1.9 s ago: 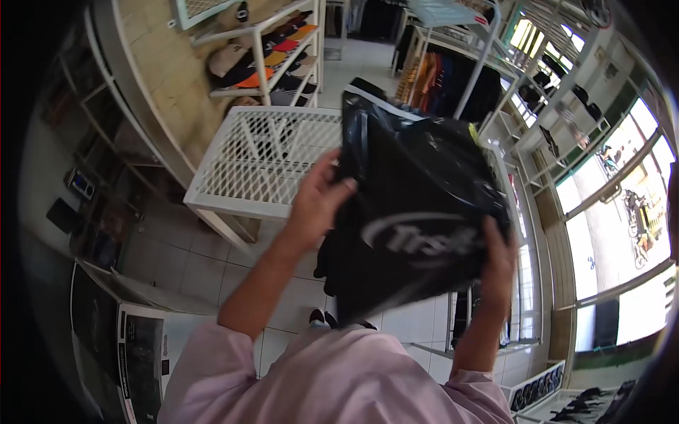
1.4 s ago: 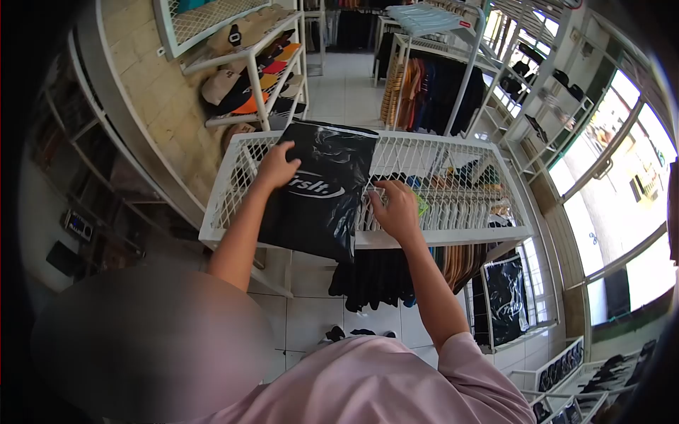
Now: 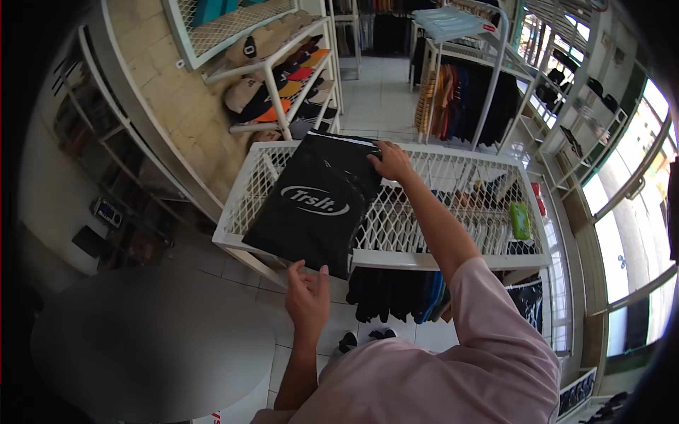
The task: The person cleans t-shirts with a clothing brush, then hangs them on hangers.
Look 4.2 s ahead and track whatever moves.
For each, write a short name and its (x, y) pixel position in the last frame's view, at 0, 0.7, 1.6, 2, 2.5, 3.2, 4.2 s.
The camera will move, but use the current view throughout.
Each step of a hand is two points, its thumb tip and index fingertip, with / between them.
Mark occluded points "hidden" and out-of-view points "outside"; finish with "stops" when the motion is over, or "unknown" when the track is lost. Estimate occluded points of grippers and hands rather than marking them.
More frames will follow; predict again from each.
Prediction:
black plastic bag with white logo: (316, 199) (357, 205) (362, 210) (341, 209) (283, 220) (275, 245) (383, 227)
black t-shirt with blue and pink print: hidden hidden (429, 201) (430, 206) (451, 193) stops
left hand: (324, 271)/(302, 259) (282, 222)/(273, 206) (279, 224)/(275, 226) (251, 217)/(252, 221) (195, 239)/(196, 241) (261, 316)/(242, 314) (335, 150)/(337, 157)
right hand: (370, 156)/(375, 144) (429, 220)/(434, 218) (415, 221)/(426, 212) (451, 196)/(461, 193) (400, 243)/(405, 240) (314, 218)/(314, 211) (442, 188)/(439, 201)

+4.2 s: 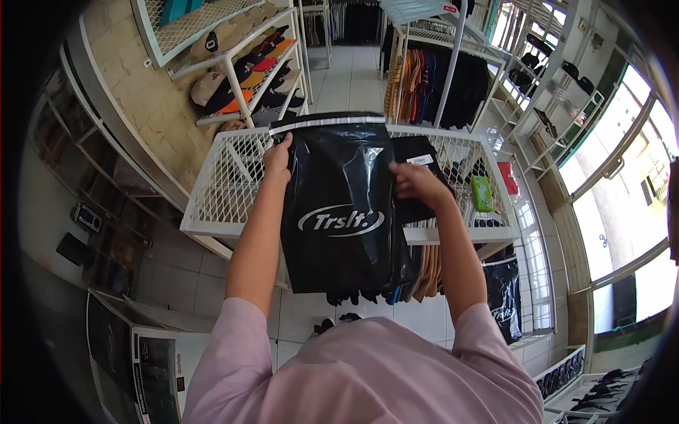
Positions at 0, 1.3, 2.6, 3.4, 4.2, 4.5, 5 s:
black plastic bag with white logo: (337, 204) (349, 203) (166, 301) (115, 336) (112, 346) stops
left hand: (289, 133)/(292, 140) (306, 201)/(296, 193) (129, 338)/(133, 329) (99, 368)/(105, 373) (115, 382)/(115, 391) (122, 382)/(119, 390) (134, 394)/(127, 392)
right hand: (392, 162)/(392, 175) (422, 212)/(427, 211) (154, 257)/(163, 261) (86, 303)/(90, 297) (110, 334)/(105, 313) (116, 336)/(112, 313) (128, 346)/(118, 334)

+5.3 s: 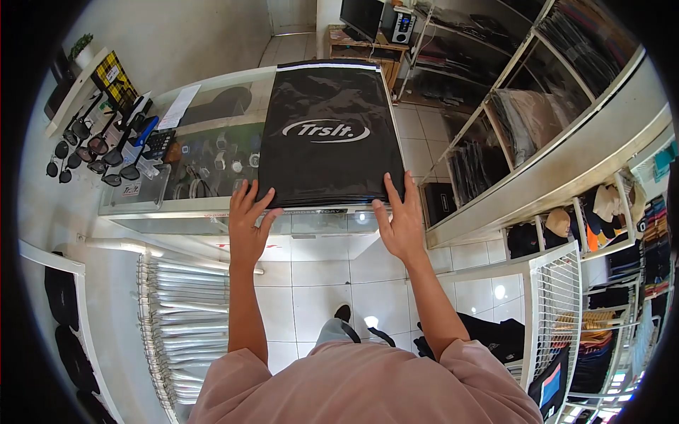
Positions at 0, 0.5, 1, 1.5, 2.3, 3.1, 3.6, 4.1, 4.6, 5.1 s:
black t-shirt with blue and pink print: (550, 385) (550, 385) (550, 385) (542, 400) (545, 390) (534, 387) (545, 392) (548, 375) (559, 388) (562, 378)
left hand: (278, 209)/(272, 190) (305, 226)/(288, 200) (499, 380)/(515, 366) (557, 382)/(562, 377) (541, 375)/(541, 368) (552, 366)/(554, 355) (577, 370)/(574, 369) (578, 355)/(576, 333) (548, 387)/(572, 374) (567, 368)/(567, 350)
right hand: (379, 201)/(390, 175) (407, 232)/(432, 205) (510, 381)/(525, 376) outside (526, 419)/(537, 420) (545, 407)/(544, 411) (564, 406)/(564, 400) (563, 393)/(558, 396) (533, 421)/(554, 414) (548, 409)/(542, 412)

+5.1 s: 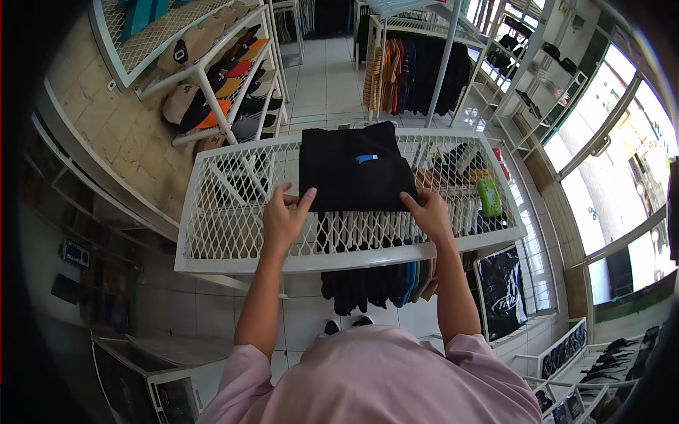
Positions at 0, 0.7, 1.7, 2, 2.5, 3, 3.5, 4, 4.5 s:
black t-shirt with blue and pink print: (354, 172) (350, 189) (351, 216) (354, 214) (365, 224) (360, 216) (348, 213) (349, 214) (365, 208)
left hand: (311, 191)/(291, 186) (305, 185)/(296, 196) (317, 248)/(288, 208) (312, 256)/(296, 222) (407, 173)/(391, 166) (377, 138)/(372, 139) (338, 143)/(341, 144) stops
right hand: (402, 193)/(414, 191) (398, 184)/(410, 184) (405, 243)/(418, 221) (403, 256)/(420, 234) (401, 277)/(414, 278) (390, 281)/(402, 270) (392, 185)/(399, 176) (399, 182)/(406, 182) (465, 103)/(469, 107)

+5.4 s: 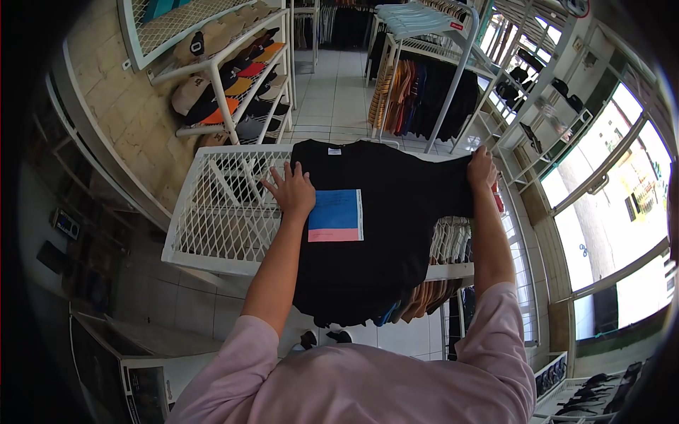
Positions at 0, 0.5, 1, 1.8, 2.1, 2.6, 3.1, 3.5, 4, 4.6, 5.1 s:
black t-shirt with blue and pink print: (361, 225) (354, 226) (347, 228) (372, 227) (368, 224) (350, 225) (335, 226) (333, 230) (333, 239) (333, 245) (333, 249)
left hand: (304, 175)/(295, 164) (291, 265)/(282, 251) (294, 290)/(273, 283) (339, 200)/(336, 191) (348, 166)/(338, 161) (293, 116)/(288, 125) (263, 157)/(256, 156) (271, 291)/(272, 290) (267, 293)/(271, 278) (229, 290)/(236, 280) (234, 259)/(243, 251)
right hand: (472, 151)/(479, 153) (390, 179)/(396, 169) (289, 163)/(299, 161) (391, 166)/(403, 166) (387, 169)/(400, 166) (394, 160)/(400, 168) (392, 163)/(399, 168) (422, 280)/(428, 281) (414, 284)/(408, 283) (427, 287)/(434, 290) (442, 255)/(433, 258)

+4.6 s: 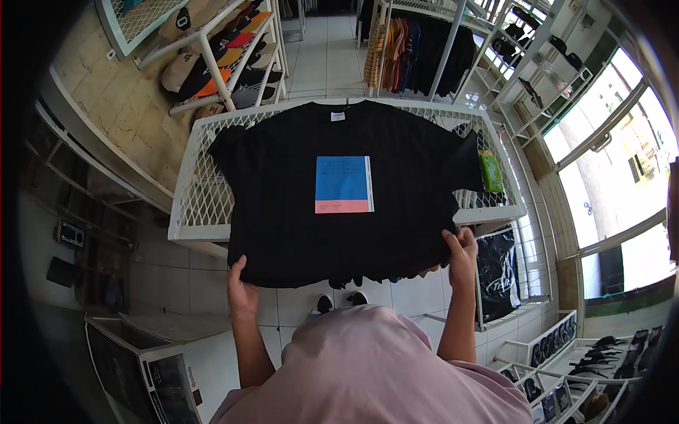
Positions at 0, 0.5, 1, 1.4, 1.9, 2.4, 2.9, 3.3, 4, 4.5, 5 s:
black t-shirt with blue and pink print: (345, 196) (347, 198) (348, 190) (342, 144) (340, 176) (344, 174) (337, 185) (339, 180) (330, 188) (330, 188) hidden
left hand: (241, 257)/(247, 246) (243, 221)/(252, 211) (240, 155)/(253, 157) (218, 51)/(232, 56) (247, 121)/(249, 129) (255, 172)/(250, 165) (226, 239)/(225, 216) (238, 254)/(229, 236) (306, 316)/(290, 303) (282, 408)/(274, 408) outside
right hand: (445, 233)/(452, 236) (458, 198)/(450, 201) (461, 144)/(452, 152) (463, 49)/(445, 55) (422, 116)/(437, 109) (428, 159)/(442, 142) (466, 217)/(471, 197) (453, 239)/(469, 216) (353, 292)/(343, 280) (273, 384)/(260, 381) outside

